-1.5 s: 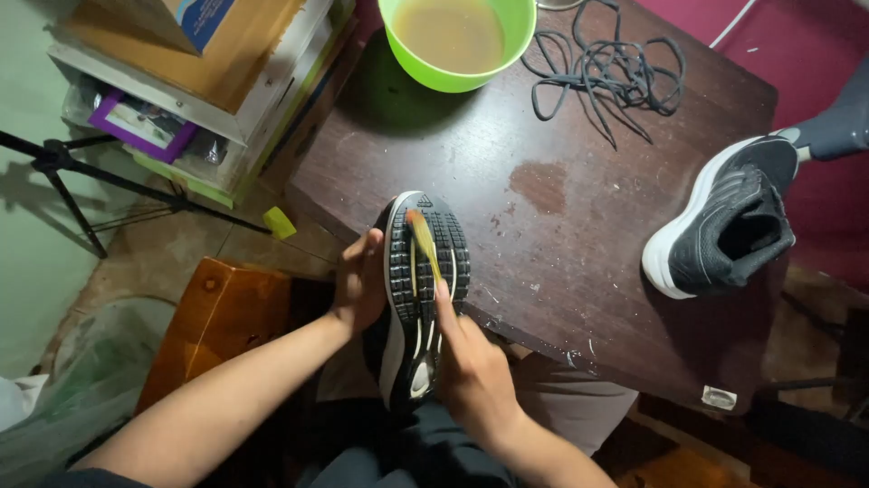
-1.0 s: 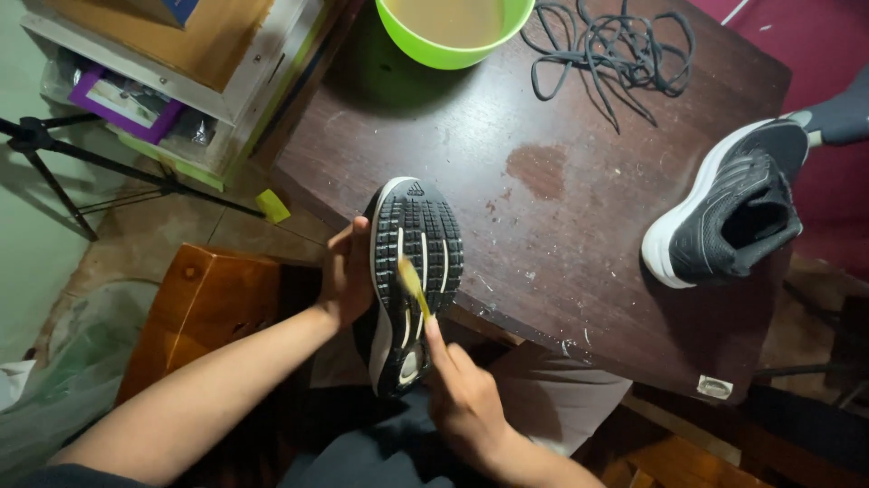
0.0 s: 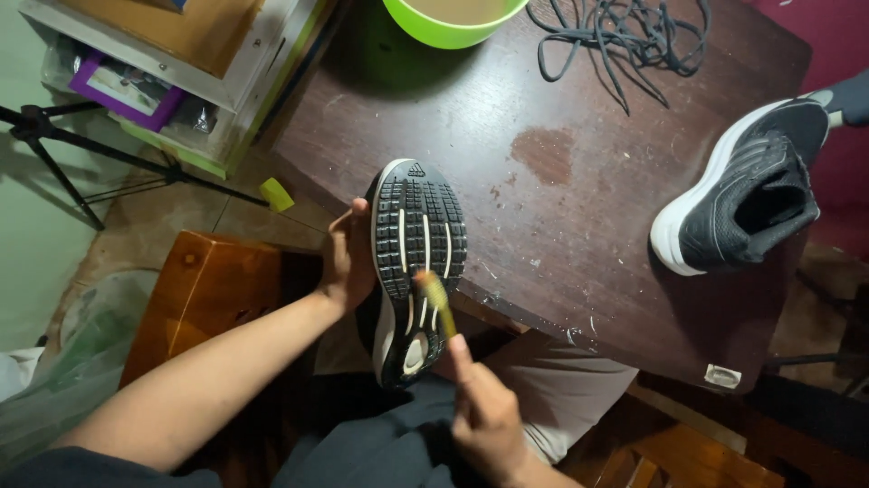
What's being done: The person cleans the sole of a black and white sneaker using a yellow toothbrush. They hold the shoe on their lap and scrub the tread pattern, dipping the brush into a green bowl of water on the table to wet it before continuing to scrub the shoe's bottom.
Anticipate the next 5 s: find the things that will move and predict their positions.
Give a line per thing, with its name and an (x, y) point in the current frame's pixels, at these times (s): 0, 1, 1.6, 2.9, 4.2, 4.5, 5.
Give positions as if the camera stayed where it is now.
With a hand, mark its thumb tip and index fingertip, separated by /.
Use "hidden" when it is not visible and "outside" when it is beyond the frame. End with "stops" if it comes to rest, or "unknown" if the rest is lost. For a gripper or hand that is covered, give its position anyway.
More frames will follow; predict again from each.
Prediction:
yellow toothbrush: (444, 310) (468, 352) (478, 311) (425, 287) (418, 299) (419, 286) (437, 330)
right hand: (468, 386)/(457, 343) (516, 430)/(490, 371) (522, 399)/(494, 336) (467, 390)/(446, 324) (449, 375)/(434, 335) (452, 362)/(436, 313) (446, 410)/(456, 358)

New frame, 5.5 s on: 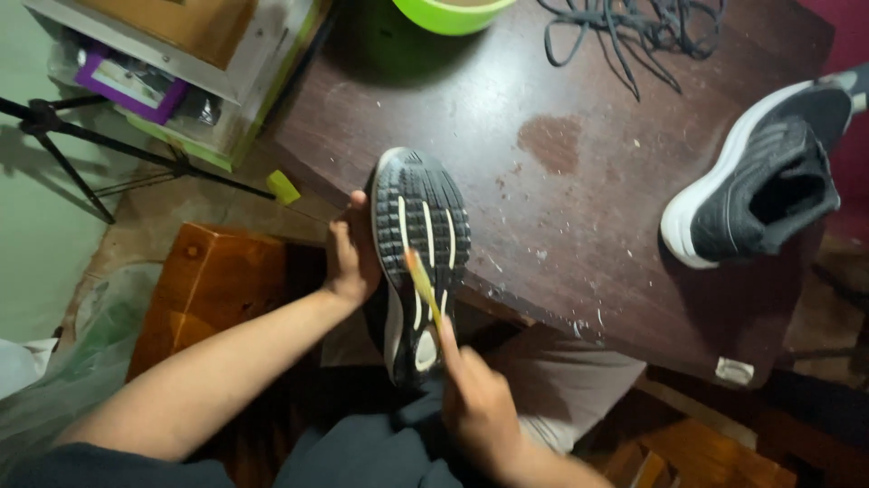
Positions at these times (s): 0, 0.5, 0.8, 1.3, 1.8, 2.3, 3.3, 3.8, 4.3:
yellow toothbrush: (428, 291) (484, 146) (440, 205) (442, 197) (410, 217) (435, 196) (446, 266) (439, 228) (441, 167)
left hand: (344, 209)/(389, 221) (363, 194)/(393, 234) (368, 192)/(398, 231) (366, 193)/(395, 233) (364, 194)/(392, 232) (359, 194)/(387, 232) (337, 210)/(354, 186) (330, 203)/(339, 183) (364, 189)/(394, 228)
right hand: (458, 370)/(444, 327) (487, 254)/(495, 187) (484, 273)/(460, 233) (504, 259)/(482, 210) (474, 282)/(447, 233) (490, 281)/(453, 229) (486, 344)/(471, 297) (471, 334)/(458, 266) (460, 271)/(456, 192)

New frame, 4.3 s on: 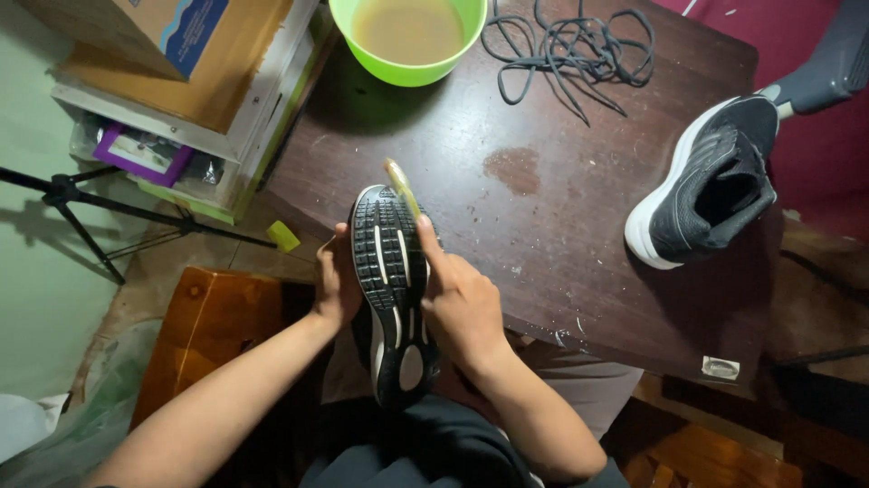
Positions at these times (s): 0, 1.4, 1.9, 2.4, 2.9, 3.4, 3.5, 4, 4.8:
yellow toothbrush: (409, 197) (446, 305) (366, 241) (465, 219) (454, 230) (388, 284) (421, 235) (413, 280) (437, 360)
left hand: (344, 224)/(376, 257) (336, 234)/(370, 252) (352, 240)/(368, 259) (343, 236)/(367, 261) stops
right hand: (438, 289)/(423, 217) (476, 380)/(460, 327) (418, 316)/(391, 263) (489, 309)/(469, 247) (474, 326)/(455, 265) (448, 347)/(421, 297) (461, 323)/(435, 271) (468, 322)/(445, 288) (494, 404)/(461, 371)

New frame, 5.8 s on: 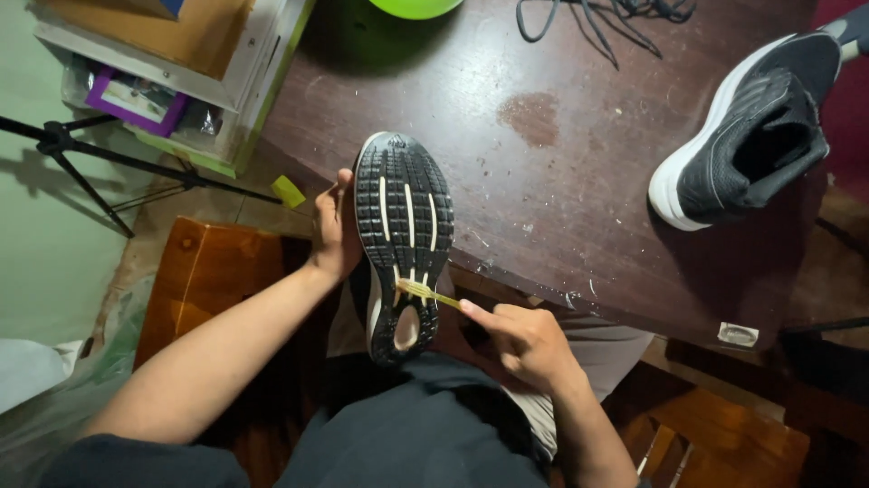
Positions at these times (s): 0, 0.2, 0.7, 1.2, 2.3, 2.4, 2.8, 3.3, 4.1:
black and white sneaker: (402, 245) (402, 246) (400, 243) (402, 225) (398, 186) (401, 185) (408, 183) (400, 190) (399, 192)
yellow toothbrush: (437, 297) (439, 286) (518, 175) outside outside outside outside (470, 165) (427, 225)
left hand: (347, 173)/(376, 214) (348, 174)/(378, 211) (338, 164)/(362, 178) (318, 138)/(351, 159) (297, 81)/(316, 94) (310, 79)/(331, 83) (327, 80)/(359, 79) (333, 74)/(376, 94) (354, 86)/(376, 126)
right hand: (499, 338)/(460, 315) (509, 327)/(465, 303) (555, 245)/(514, 197) outside outside (502, 4)/outside (501, 4)/outside (525, 224)/(486, 188) (507, 249)/(457, 224)

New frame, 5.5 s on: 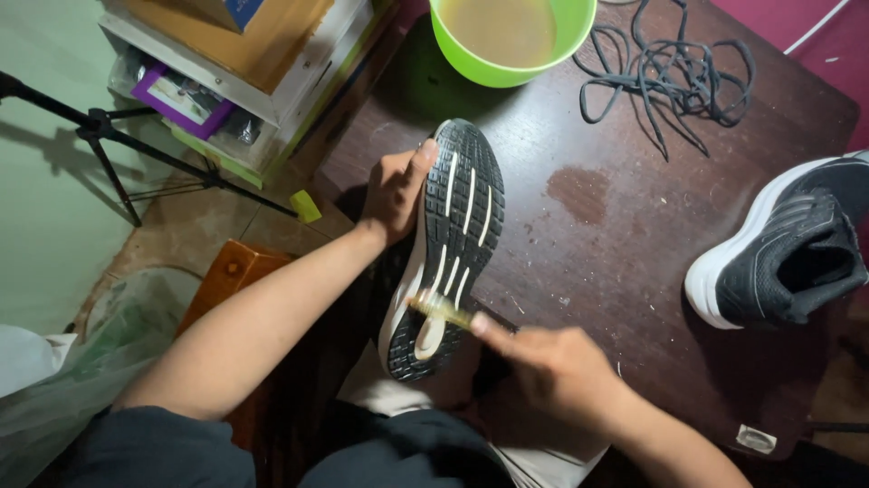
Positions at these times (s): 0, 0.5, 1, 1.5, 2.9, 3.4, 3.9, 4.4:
yellow toothbrush: (451, 314) (447, 318) (460, 316) (487, 284) (462, 316) (471, 303) (457, 321) (470, 295)
right hand: (525, 345)/(488, 308) (528, 349)/(482, 314) (534, 359)/(490, 314) (544, 341)/(514, 303) (507, 369)/(490, 323) (510, 376)/(487, 322) (507, 379)/(485, 333) (512, 368)/(492, 320)

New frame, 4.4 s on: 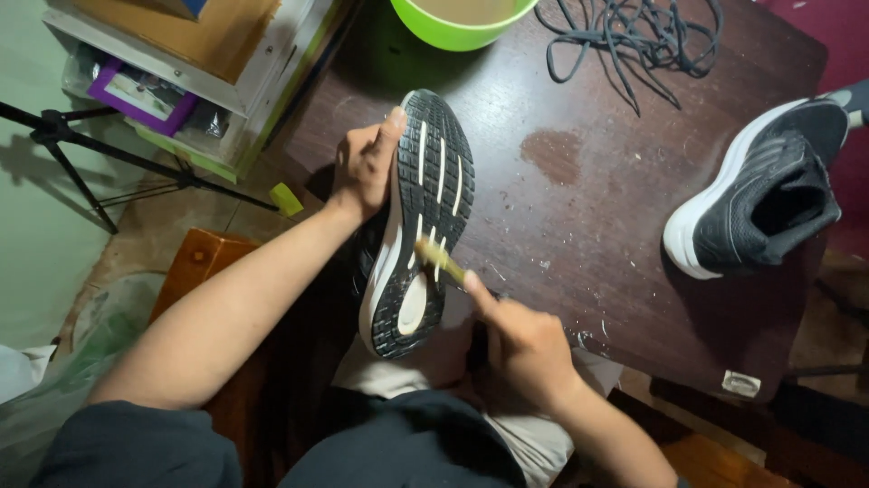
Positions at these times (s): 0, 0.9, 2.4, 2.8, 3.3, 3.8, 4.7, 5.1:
yellow toothbrush: (449, 267) (433, 291) (433, 293) (418, 317) (437, 283) (439, 279) (433, 248) (431, 244)
right hand: (498, 337)/(472, 289) (477, 355)/(462, 302) (479, 376)/(453, 311) (485, 396)/(444, 328) (452, 386)/(457, 303) (469, 383)/(457, 302) (451, 354)/(448, 279) (451, 351)/(450, 276)

